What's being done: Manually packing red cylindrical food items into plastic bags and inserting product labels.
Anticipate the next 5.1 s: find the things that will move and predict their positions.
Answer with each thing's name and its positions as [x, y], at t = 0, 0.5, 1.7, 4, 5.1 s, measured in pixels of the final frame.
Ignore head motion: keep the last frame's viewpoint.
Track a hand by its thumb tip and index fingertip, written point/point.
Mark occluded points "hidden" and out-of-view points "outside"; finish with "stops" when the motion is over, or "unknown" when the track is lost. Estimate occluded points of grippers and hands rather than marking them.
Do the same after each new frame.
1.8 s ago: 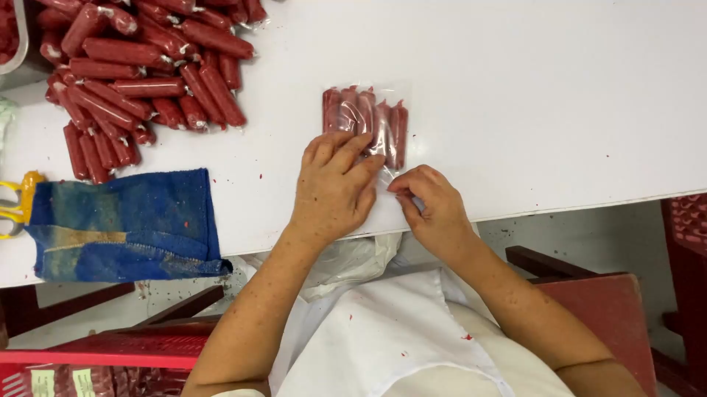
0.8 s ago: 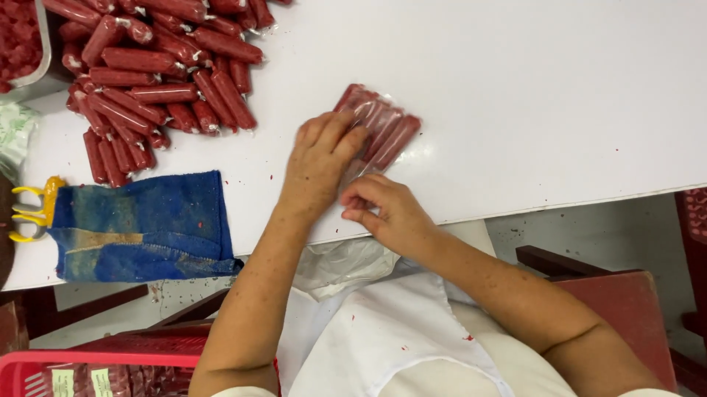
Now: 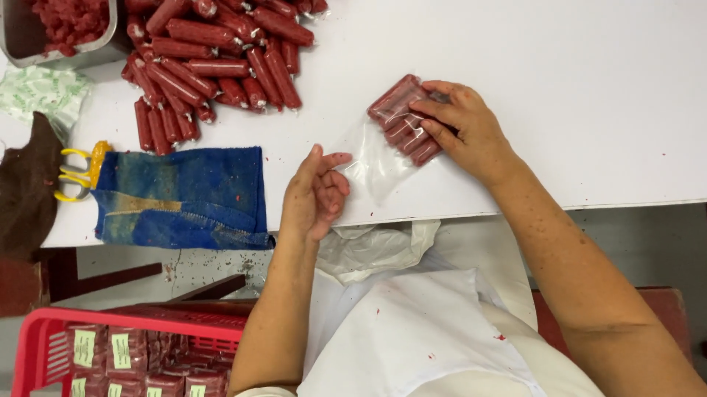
light green product label: hidden hidden hidden outside [365, 130]
left hand: [317, 148]/[348, 156] [208, 187]/[210, 183] [323, 195]/[315, 197] [175, 156]/[183, 158] [357, 138]/[357, 139]
right hand: [423, 122]/[412, 104] [425, 121]/[414, 103] [400, 144]/[381, 109] outside [429, 157]/[420, 92]

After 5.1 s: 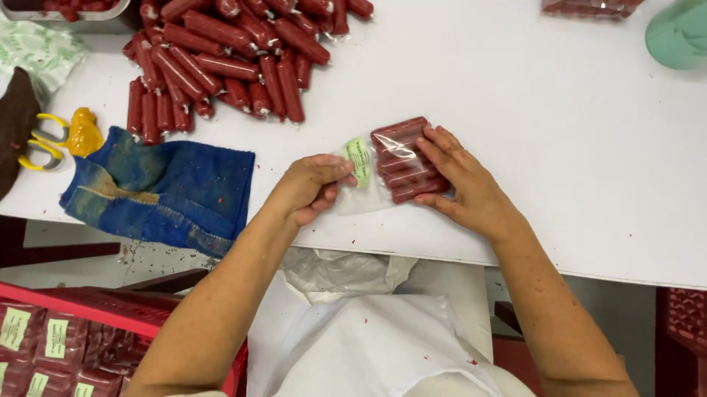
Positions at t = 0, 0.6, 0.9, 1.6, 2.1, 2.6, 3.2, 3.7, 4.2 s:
clear bag of red sausages: [392, 165] [389, 168] [390, 165] [389, 166] [382, 174] [418, 182] [432, 218] [430, 189] [600, 3]
light green product label: [358, 162] [373, 184] [384, 171] [409, 158] hidden hidden hidden hidden [590, 8]
left hand: [349, 169]/[348, 169] [363, 181]/[362, 180] [376, 178]/[375, 176] [355, 205]/[354, 199] [336, 215]/[345, 202] [426, 197]/[435, 140] [397, 218]/[391, 194] [421, 211]/[437, 176] [404, 180]/[413, 146]
right hand: [413, 201]/[415, 141] [412, 203]/[415, 142] [411, 201]/[415, 139] [397, 127]/[383, 111] [404, 143]/[403, 143] [438, 160]/[427, 158] [498, 226]/[488, 222] [438, 220]/[508, 127] outside

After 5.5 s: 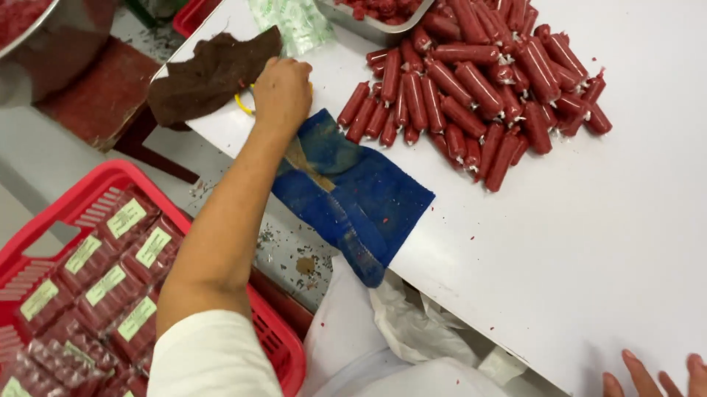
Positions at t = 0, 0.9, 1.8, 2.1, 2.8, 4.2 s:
clear plastic bag: hidden [563, 357] [699, 352] [700, 345] [695, 333] [690, 337]
red wrapped sausage: hidden hidden [519, 191] [562, 255] [567, 258] [567, 258]
red wrapped sausage: hidden hidden hidden hidden [557, 238] [535, 221]
left hand: [300, 83]/[308, 82] [504, 325]/[562, 288] [502, 196]/[512, 189] [572, 262]/[549, 230] [544, 237]/[561, 223] [542, 217]/[543, 194]
right hand: [603, 371]/[625, 357] [588, 383]/[657, 318] [630, 387]/[636, 359] [632, 368]/[625, 363] [637, 374]/[626, 355] [633, 373]/[622, 350]

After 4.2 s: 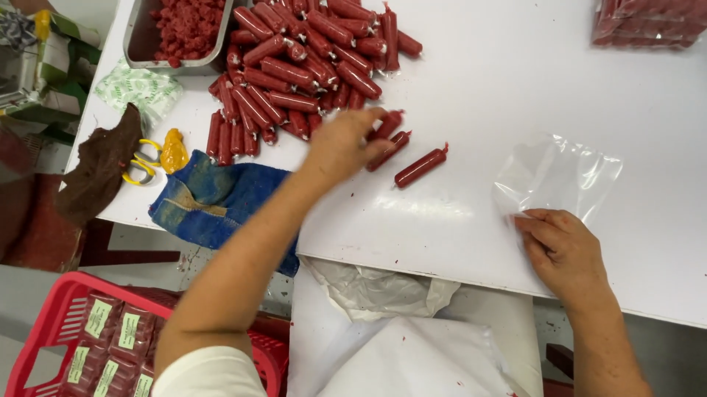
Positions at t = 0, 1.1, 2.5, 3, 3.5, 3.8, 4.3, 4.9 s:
clear plastic bag: [558, 184] [552, 189] [498, 191] [488, 195] [456, 197] [452, 210] [436, 198] [426, 208]
red wrapped sausage: [383, 128] [414, 137] hidden hidden hidden hidden hidden hidden
left hand: [389, 145]/[383, 126] [419, 160]/[431, 139] [469, 248]/[457, 196] [456, 259]/[462, 187] [452, 224]/[450, 189] [462, 232]/[457, 213] [439, 221]/[433, 209] [389, 231]/[412, 206]
right hand: [531, 238]/[516, 223] [559, 255]/[514, 236] [467, 251]/[453, 200] [458, 257]/[443, 207] [508, 212]/[506, 191] [487, 200]/[490, 181] [470, 199]/[479, 177] [471, 202]/[457, 184]

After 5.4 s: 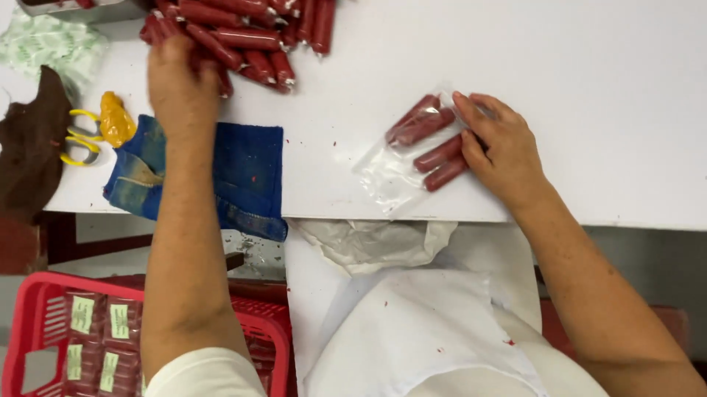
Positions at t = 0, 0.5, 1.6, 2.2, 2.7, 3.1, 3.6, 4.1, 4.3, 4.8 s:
clear plastic bag: [414, 149] [409, 155] [442, 135] [450, 139] [445, 138] [442, 130] [422, 165] [508, 153] [491, 158] [498, 157]
red wrapped sausage: [212, 75] [365, 196] [451, 128] [462, 112] [452, 113] [449, 111] [446, 152] hidden hidden hidden
left hand: [201, 68]/[188, 45] [369, 212]/[354, 196] [431, 156]/[433, 153] [401, 186]/[396, 185] [413, 186]/[405, 173] [470, 153]/[458, 135] [362, 185]/[350, 162] [527, 184]/[495, 84] [453, 203]/[458, 112] [469, 110]/[480, 92]
right hand: [469, 132]/[455, 96] [459, 141]/[446, 108] [505, 67]/[455, 37] [442, 172]/[418, 144] [472, 185]/[461, 155] [468, 199]/[464, 196] [453, 119]/[430, 90] [498, 184]/[510, 116] [481, 209]/[516, 113] [484, 198]/[524, 122]

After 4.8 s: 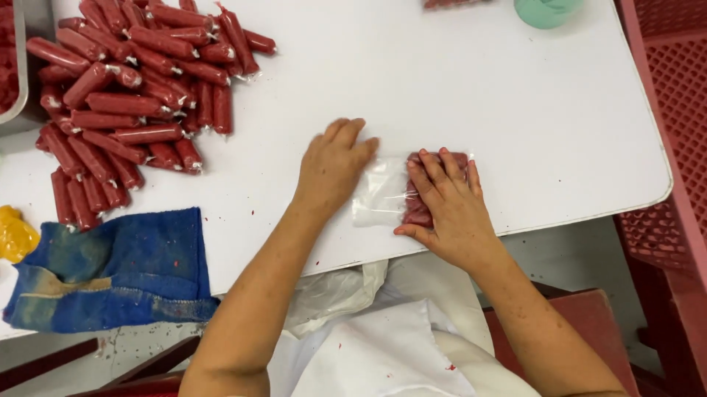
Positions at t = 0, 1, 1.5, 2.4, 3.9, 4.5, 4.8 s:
clear plastic bag: [411, 190] [406, 188] [406, 188] [408, 185] [410, 193] [420, 185] [419, 171]
light green product label: hidden hidden outside [387, 174] [434, 189] hidden hidden
right hand: [394, 234]/[409, 162] outside outside [432, 235]/[444, 134] [390, 153]/[385, 146] [464, 179]/[463, 183] [457, 156]/[485, 102]

